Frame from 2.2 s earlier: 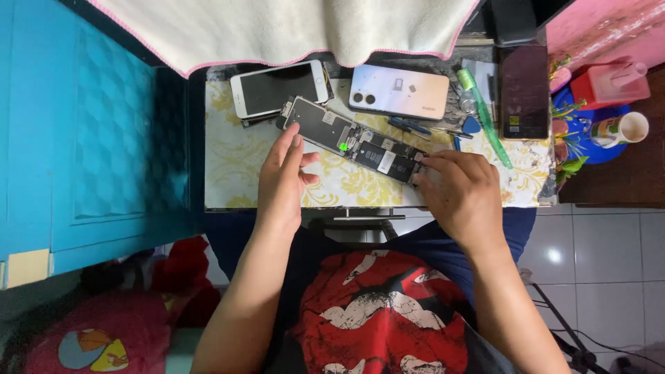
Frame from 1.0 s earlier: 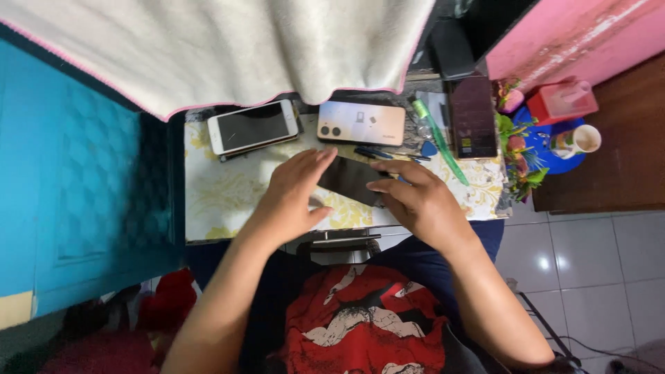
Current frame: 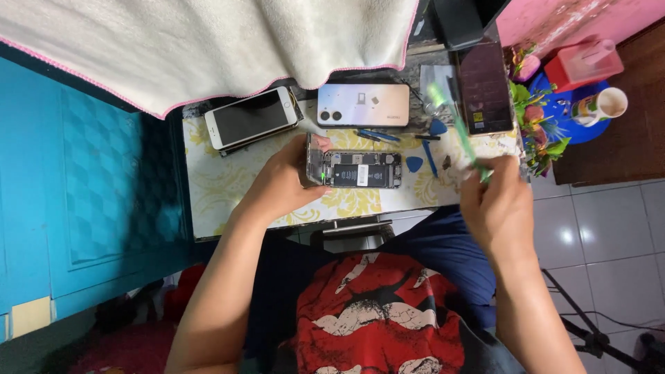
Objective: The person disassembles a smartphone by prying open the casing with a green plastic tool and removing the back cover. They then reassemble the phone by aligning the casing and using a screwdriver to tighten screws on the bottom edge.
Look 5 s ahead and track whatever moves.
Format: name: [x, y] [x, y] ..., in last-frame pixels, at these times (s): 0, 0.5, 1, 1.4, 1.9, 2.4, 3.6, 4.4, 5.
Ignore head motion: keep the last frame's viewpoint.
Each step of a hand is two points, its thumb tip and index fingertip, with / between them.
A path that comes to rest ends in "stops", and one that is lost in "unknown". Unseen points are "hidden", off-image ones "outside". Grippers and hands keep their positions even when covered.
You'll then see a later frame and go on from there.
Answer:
green toothbrush: [460, 131] [344, 184] [347, 189] [351, 197] [358, 203] [355, 212] [419, 199] [410, 201] [411, 194]
left hand: [331, 194]/[323, 143] [333, 189]/[327, 145] [330, 187]/[326, 148] [330, 188]/[324, 148] [333, 190]/[324, 151] [335, 192]/[322, 151] [342, 189]/[324, 143] stops
right hand: [473, 175]/[477, 166] [368, 223]/[359, 208] [369, 228]/[363, 209] [368, 230]/[362, 213] [381, 237]/[373, 226] [372, 250]/[370, 227] [434, 239]/[431, 221] [425, 238]/[424, 227] [428, 231]/[426, 215]

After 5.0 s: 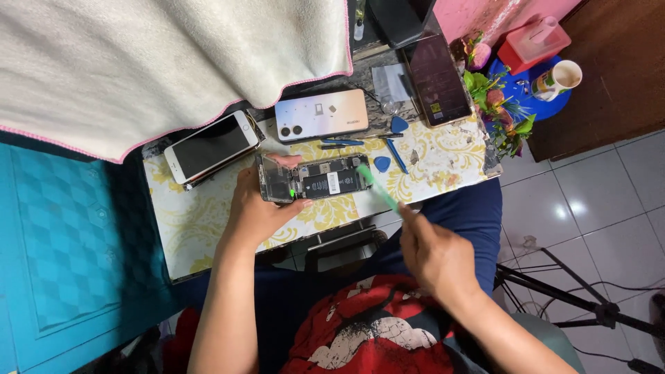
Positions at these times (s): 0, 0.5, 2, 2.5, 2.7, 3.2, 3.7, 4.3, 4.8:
green toothbrush: [382, 193] [372, 186] [329, 193] [378, 181] [384, 178] [349, 177] [325, 196] [381, 199] [389, 147]
right hand: [407, 228]/[402, 211] [394, 216]/[390, 201] [360, 223]/[355, 209] [401, 213]/[398, 196] [407, 210]/[401, 194] [379, 206]/[370, 194] [360, 223]/[351, 209] [415, 228]/[411, 213] [363, 175]/[366, 143]

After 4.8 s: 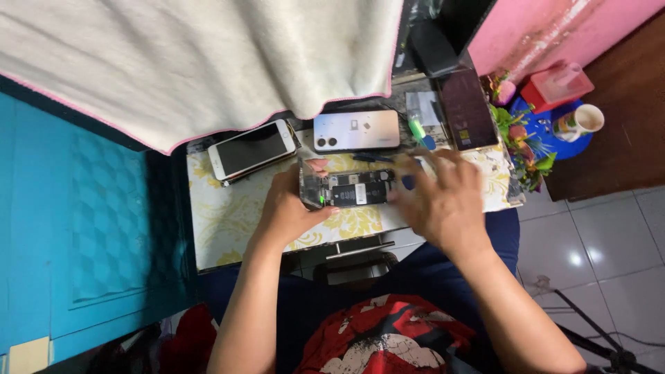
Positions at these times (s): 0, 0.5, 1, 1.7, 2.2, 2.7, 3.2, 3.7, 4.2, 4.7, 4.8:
opened black-screen smartphone: [348, 188] [347, 195] [310, 170] [309, 199] [309, 196] [320, 203] [303, 204] [290, 204] [300, 209] [307, 211] [308, 211]
left hand: [335, 212]/[321, 172] [338, 211]/[319, 163] [275, 165]/[284, 123] [238, 189]/[273, 135] [236, 182]/[283, 129] [252, 189]/[295, 133] [204, 192]/[261, 122] [204, 183]/[282, 137] [226, 194]/[298, 151] [239, 200]/[307, 161] [239, 200]/[301, 158]
right hand: [393, 189]/[400, 159] [363, 219]/[360, 177] [339, 207]/[357, 149] [331, 240]/[377, 173] [331, 242]/[374, 178] [341, 245]/[386, 172] [338, 254]/[402, 180] [348, 201]/[350, 221] [314, 201]/[358, 222] [305, 214]/[351, 219] [305, 213]/[354, 223]

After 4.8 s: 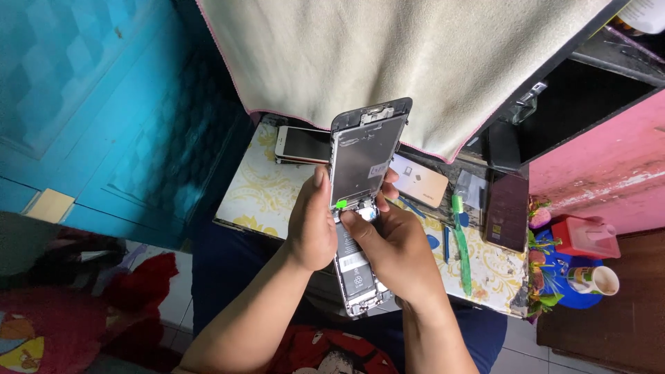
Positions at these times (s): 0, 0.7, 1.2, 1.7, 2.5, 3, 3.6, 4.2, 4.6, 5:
opened black-screen smartphone: [359, 213] [357, 229] [362, 226] [351, 212] [339, 197] [345, 215] [332, 205] [323, 200] [325, 201] [322, 195]
left hand: [323, 171]/[382, 167] [314, 178]/[391, 173] [323, 183]/[394, 185] [311, 157]/[381, 158] [297, 142]/[365, 148] [310, 162]/[370, 166] [286, 153]/[355, 153] [276, 149]/[345, 144] [278, 150]/[347, 146] [272, 143]/[342, 143]
right hand: [349, 215]/[386, 245] [389, 272]/[382, 249] [355, 230]/[395, 262] [369, 217]/[368, 235] [359, 214]/[373, 241] [353, 208]/[351, 240] [366, 237]/[344, 211] [360, 244]/[337, 219] [360, 248]/[336, 249] [350, 260]/[327, 235]

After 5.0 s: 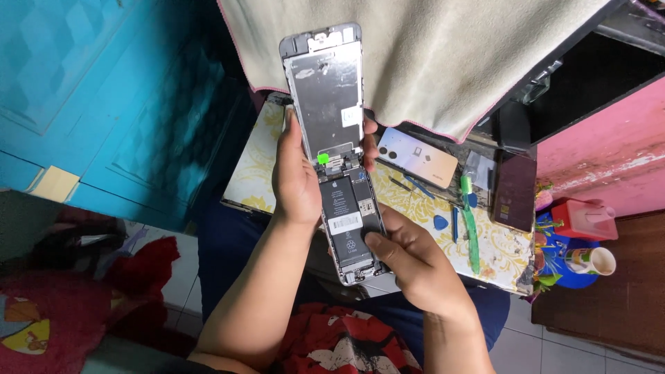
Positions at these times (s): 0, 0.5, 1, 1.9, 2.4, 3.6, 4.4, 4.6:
opened black-screen smartphone: [340, 168] [327, 157] [331, 159] [348, 181] [355, 184] [367, 226] [363, 193] [367, 187]
left hand: [289, 113]/[361, 114] [272, 105]/[346, 104] [277, 112]/[348, 102] [307, 122]/[373, 124] [313, 129]/[375, 130] [315, 136]/[362, 144] [336, 124]/[348, 121] [344, 140]/[360, 129]
right hand: [367, 234]/[343, 210] [361, 245]/[340, 225] [336, 252]/[343, 222] [341, 204]/[358, 221] [368, 176]/[373, 185] [386, 185]/[376, 176] [348, 234]/[365, 195] [349, 228]/[371, 196]

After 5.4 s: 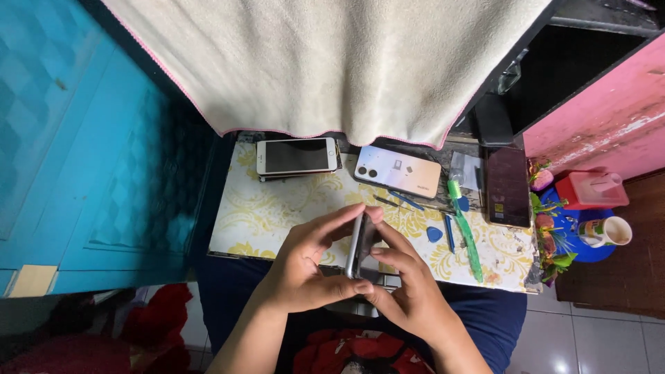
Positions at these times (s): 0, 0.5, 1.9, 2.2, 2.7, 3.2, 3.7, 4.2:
opened black-screen smartphone: [363, 247] [371, 264] [368, 257] [360, 232] [362, 215] [366, 222] [379, 229] [382, 232]
left hand: [367, 291]/[361, 207] [379, 305]/[375, 220] [373, 310]/[372, 219] [367, 285]/[361, 190] [354, 262]/[342, 181] [324, 196]/[349, 207] [334, 220]/[356, 215] [368, 228]/[365, 223]
right hand: [367, 288]/[374, 253] [380, 295]/[382, 262] [373, 297]/[366, 269] [363, 278]/[351, 241] [378, 255]/[335, 220] [363, 256]/[325, 236] [384, 233]/[396, 220] [386, 240]/[401, 230]

